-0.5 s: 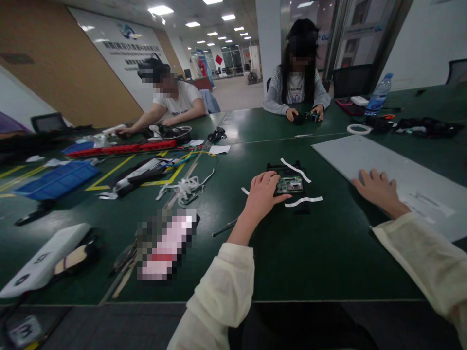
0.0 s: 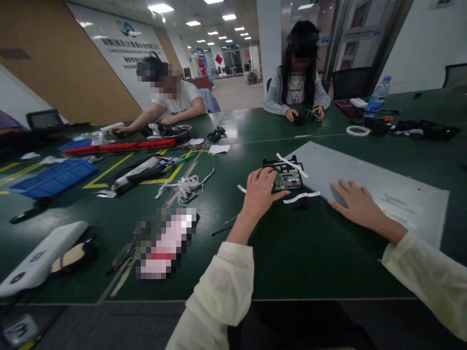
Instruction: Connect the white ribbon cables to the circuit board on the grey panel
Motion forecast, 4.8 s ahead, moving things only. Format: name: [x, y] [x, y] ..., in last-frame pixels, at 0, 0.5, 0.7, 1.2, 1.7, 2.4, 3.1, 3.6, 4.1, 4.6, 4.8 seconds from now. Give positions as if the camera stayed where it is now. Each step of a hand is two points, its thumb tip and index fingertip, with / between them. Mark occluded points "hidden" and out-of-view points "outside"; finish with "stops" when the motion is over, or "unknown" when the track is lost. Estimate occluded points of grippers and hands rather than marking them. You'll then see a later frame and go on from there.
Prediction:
grey flat panel: [369, 191] [353, 196] [345, 200] [307, 208] [305, 210] [309, 210] stops
circuit board in black frame: [286, 180] [287, 180] [287, 180] [289, 181] [292, 183] [296, 197] [294, 198] [296, 199] [296, 198] [302, 196] [299, 196]
grey braided cable: [224, 227] [224, 227] [224, 227] [224, 227] [224, 227] [224, 227] [237, 228] [239, 228] [238, 226] [246, 212] [236, 222]
left hand: [288, 192]/[279, 175] [287, 191]/[280, 174] [288, 191]/[280, 174] [290, 192]/[281, 176] [293, 194]/[283, 180] [298, 205]/[290, 191] [215, 245]/[218, 240] [215, 243]/[215, 242] [213, 238]/[215, 240] [228, 213]/[227, 204] [236, 219]/[232, 205]
right hand: [331, 202]/[333, 185] [323, 226]/[318, 198] [322, 229]/[314, 201] [317, 253]/[298, 221] [315, 256]/[296, 226] [323, 246]/[311, 239] [311, 225]/[306, 217] [310, 226]/[310, 221] [310, 227]/[310, 223] [313, 223]/[311, 216] [330, 198]/[329, 187]

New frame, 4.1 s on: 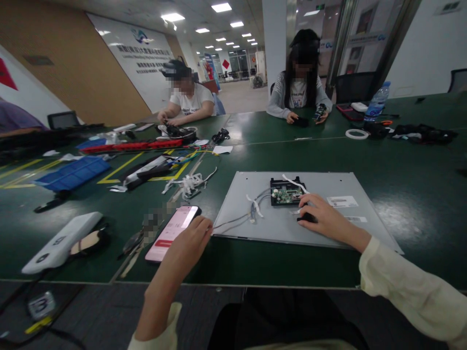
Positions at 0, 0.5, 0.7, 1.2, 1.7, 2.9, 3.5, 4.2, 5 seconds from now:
grey flat panel: [301, 207] [301, 207] [301, 207] [294, 208] stops
grey braided cable: [235, 220] [244, 208] [236, 216] stops
left hand: [212, 229]/[214, 232] [227, 208]/[227, 200] [234, 214]/[231, 201] [233, 220]/[227, 207] [272, 204]/[265, 183] [286, 195]/[287, 190] [291, 185]/[294, 184] [293, 186]/[294, 183] [293, 185]/[291, 176]
right hand: [302, 223]/[302, 219] [304, 219]/[303, 212] [322, 197]/[322, 187] [329, 193]/[335, 181] [323, 190]/[326, 178] [305, 187]/[300, 184] [312, 188]/[304, 186] [309, 190]/[305, 192] [317, 191]/[313, 196]

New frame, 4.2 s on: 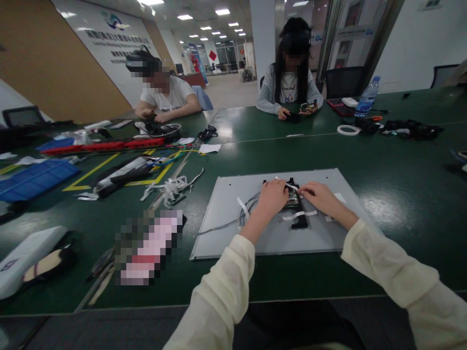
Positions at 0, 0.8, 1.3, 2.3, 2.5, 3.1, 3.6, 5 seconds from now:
white ribbon strip: [300, 214] [300, 214] [306, 216] [302, 222] [301, 221] [301, 226] stops
white ribbon strip: [244, 207] [244, 207] [244, 207] [244, 207] [246, 219] [244, 214] [243, 213] [237, 205]
left hand: [286, 189]/[287, 185] [286, 188]/[284, 178] [295, 197]/[301, 194] [276, 213]/[277, 213] [242, 195]/[239, 189] [238, 197]/[240, 199] [244, 199]/[241, 189] [235, 187]/[230, 184]
right hand: [302, 192]/[298, 195] [311, 194]/[306, 199] [312, 205]/[310, 209] [321, 210]/[323, 211] [319, 209]/[322, 211] [308, 206]/[303, 203] [255, 207]/[247, 199] [245, 212]/[244, 222]

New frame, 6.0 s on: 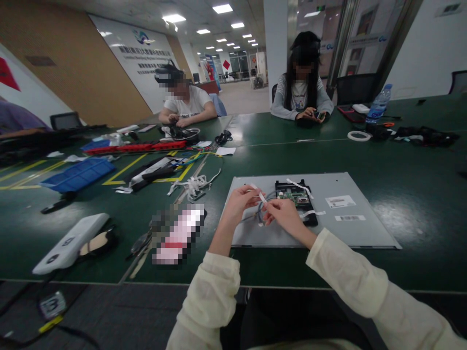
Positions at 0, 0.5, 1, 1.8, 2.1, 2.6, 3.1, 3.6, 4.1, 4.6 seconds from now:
white ribbon strip: [260, 195] [260, 197] [261, 198] [263, 203] [263, 204] [263, 204] [263, 204] [263, 204] [261, 195] [261, 195]
left hand: [261, 190]/[259, 192] [260, 190]/[258, 192] [259, 190]/[257, 193] [260, 196]/[260, 200] [262, 198]/[261, 201] [259, 195]/[257, 190] [254, 195]/[253, 189] [256, 190]/[258, 186] [300, 188]/[302, 187] [299, 188]/[301, 189]
right hand: [263, 204]/[263, 213] [265, 206]/[262, 194] [271, 211]/[262, 202] [270, 212]/[267, 212] [270, 215]/[267, 215] [271, 225]/[263, 220] [313, 190]/[307, 188] [312, 191]/[310, 190] [312, 189]/[307, 188] [312, 188]/[306, 187]

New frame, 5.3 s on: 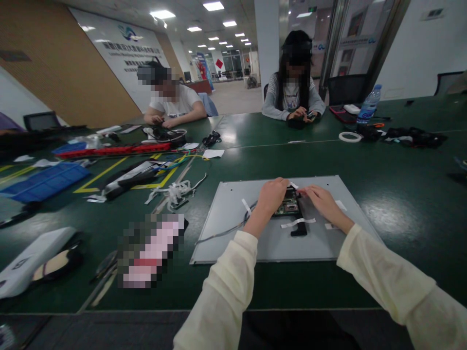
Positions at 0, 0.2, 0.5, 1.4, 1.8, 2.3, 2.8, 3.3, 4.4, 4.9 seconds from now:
white ribbon strip: [294, 186] [286, 178] [285, 174] [293, 187] [291, 189] [292, 186] [287, 184] [288, 184] [293, 191] [294, 195]
left hand: [287, 186]/[288, 186] [281, 181]/[284, 180] [280, 177]/[283, 175] [280, 174]/[284, 182] [288, 182]/[286, 184] [286, 178]/[289, 182] [278, 173]/[283, 176] [277, 172]/[282, 175] [284, 191]/[290, 186] [284, 195]/[290, 189]
right hand: [305, 189]/[298, 194] [303, 192]/[297, 195] [304, 189]/[298, 194] [299, 194]/[296, 197] [297, 197]/[297, 202] [297, 194]/[296, 196] [296, 194]/[294, 196] [296, 193]/[294, 190] [298, 195]/[297, 187] [304, 199]/[300, 189]

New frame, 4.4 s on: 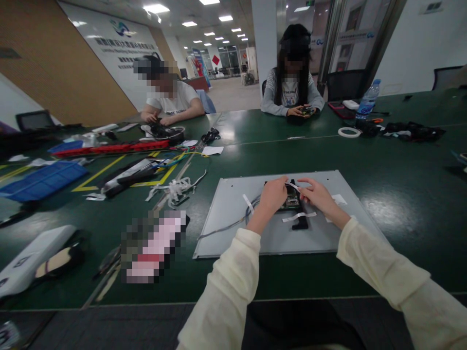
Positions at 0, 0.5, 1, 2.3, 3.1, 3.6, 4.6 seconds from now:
white ribbon strip: [299, 216] [299, 216] [299, 216] [297, 217] [300, 216] [299, 214] [305, 206]
left hand: [284, 185]/[290, 181] [284, 190]/[290, 184] [283, 190]/[288, 183] [284, 188]/[286, 185] [284, 188]/[286, 185] [285, 189]/[287, 184] [309, 209]/[305, 215]
right hand: [298, 189]/[297, 182] [304, 193]/[299, 184] [301, 197]/[299, 185] [310, 218]/[306, 216] [309, 220]/[308, 215] [308, 209]/[308, 211] [307, 204]/[308, 212]

